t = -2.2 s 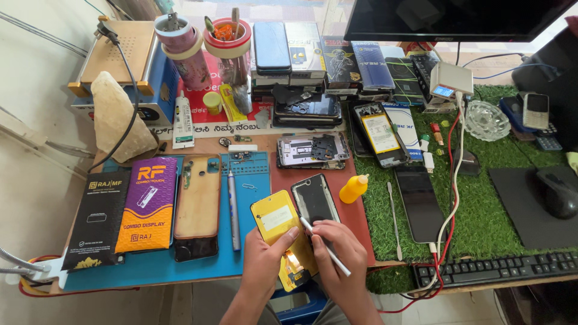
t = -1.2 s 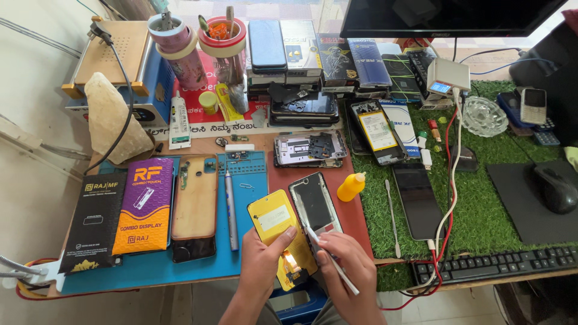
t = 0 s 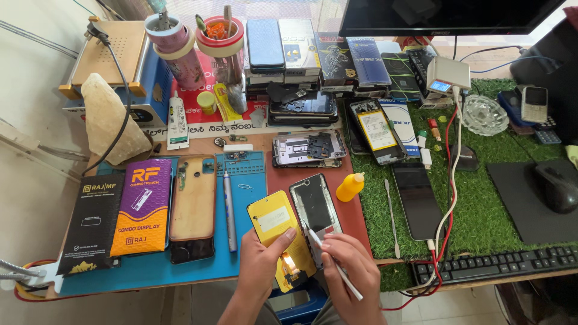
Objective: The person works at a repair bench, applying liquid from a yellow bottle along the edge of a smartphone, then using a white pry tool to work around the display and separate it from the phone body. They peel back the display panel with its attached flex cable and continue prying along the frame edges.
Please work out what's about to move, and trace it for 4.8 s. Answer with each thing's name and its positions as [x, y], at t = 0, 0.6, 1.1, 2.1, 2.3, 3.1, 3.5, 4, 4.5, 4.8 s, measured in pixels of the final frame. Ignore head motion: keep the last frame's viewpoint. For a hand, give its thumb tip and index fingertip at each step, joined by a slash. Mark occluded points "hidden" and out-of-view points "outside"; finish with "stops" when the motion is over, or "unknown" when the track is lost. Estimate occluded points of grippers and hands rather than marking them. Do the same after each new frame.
white pen-shaped pry tool: [334, 263] [329, 269] [330, 271] [333, 278] [331, 282] [337, 288] [338, 287] [343, 297] stops
right hand: [326, 255]/[325, 247] [321, 259]/[322, 252] [322, 261]/[322, 254] [325, 273]/[326, 264] [323, 274]/[323, 264] [329, 284]/[330, 273] [333, 283]/[330, 273] [342, 289]/[338, 287] [339, 284]/[336, 277] [338, 286]/[334, 281]

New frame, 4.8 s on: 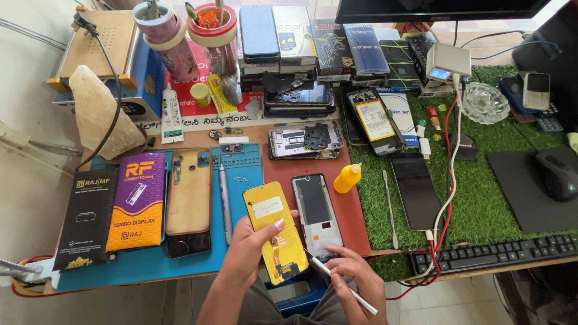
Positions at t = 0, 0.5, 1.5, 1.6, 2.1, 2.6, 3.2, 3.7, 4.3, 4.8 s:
yellow-backed display panel: [275, 232] [274, 231] [272, 229] [271, 229] [259, 231] [283, 248] [282, 251] [273, 250] [275, 251] [280, 250]
white pen-shaped pry tool: [342, 283] [336, 285] [330, 272] [329, 269] [328, 267] [330, 264] [330, 261] [374, 265] [393, 257] [359, 265]
left hand: [282, 223]/[288, 209] [281, 222]/[287, 207] [266, 210]/[279, 205] [265, 210]/[278, 204] [246, 210]/[264, 203] [276, 234]/[282, 221] [284, 250]/[282, 224] [269, 241]/[275, 224] [271, 242]/[275, 226] [277, 240]/[281, 225]
right hand: [337, 277]/[333, 272] [331, 279]/[330, 275] [314, 271]/[321, 262] [313, 268]/[320, 259] [309, 268]/[320, 257] [316, 261]/[323, 251] [312, 267]/[324, 247] [349, 260]/[368, 248] [376, 266]/[386, 247] [346, 265]/[345, 254]

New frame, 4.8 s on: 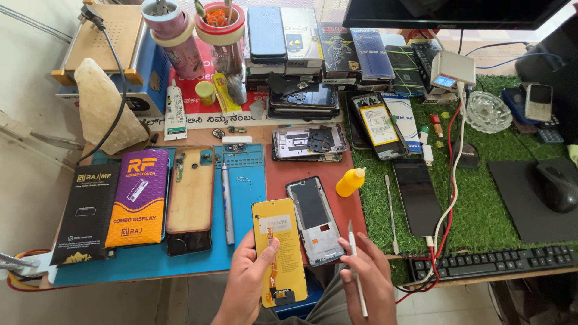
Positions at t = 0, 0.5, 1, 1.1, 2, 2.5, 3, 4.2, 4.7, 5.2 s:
yellow-backed display panel: [279, 251] [282, 249] [295, 249] [296, 249] [297, 247] [276, 244] [265, 243] [279, 237] [290, 224] [299, 224]
white pen-shaped pry tool: [358, 269] [346, 266] [352, 265] [354, 266] [388, 281] [387, 277] [382, 286] [385, 265] [382, 287] [367, 291]
left hand: [276, 241]/[280, 227] [278, 240]/[282, 224] [292, 240]/[295, 223] [293, 241]/[296, 223] [293, 239]/[295, 222] [267, 235]/[274, 221] [259, 236]/[261, 220] [273, 231]/[275, 216] [282, 214]/[286, 199] [296, 214]/[297, 202]
right hand: [345, 269]/[344, 258] [328, 274]/[336, 257] [331, 272]/[342, 256] [332, 272]/[344, 257] [361, 269]/[380, 267] [361, 269]/[377, 266] [351, 273]/[372, 275] [370, 266]/[379, 253] [382, 281]/[374, 268] [358, 286]/[362, 274]

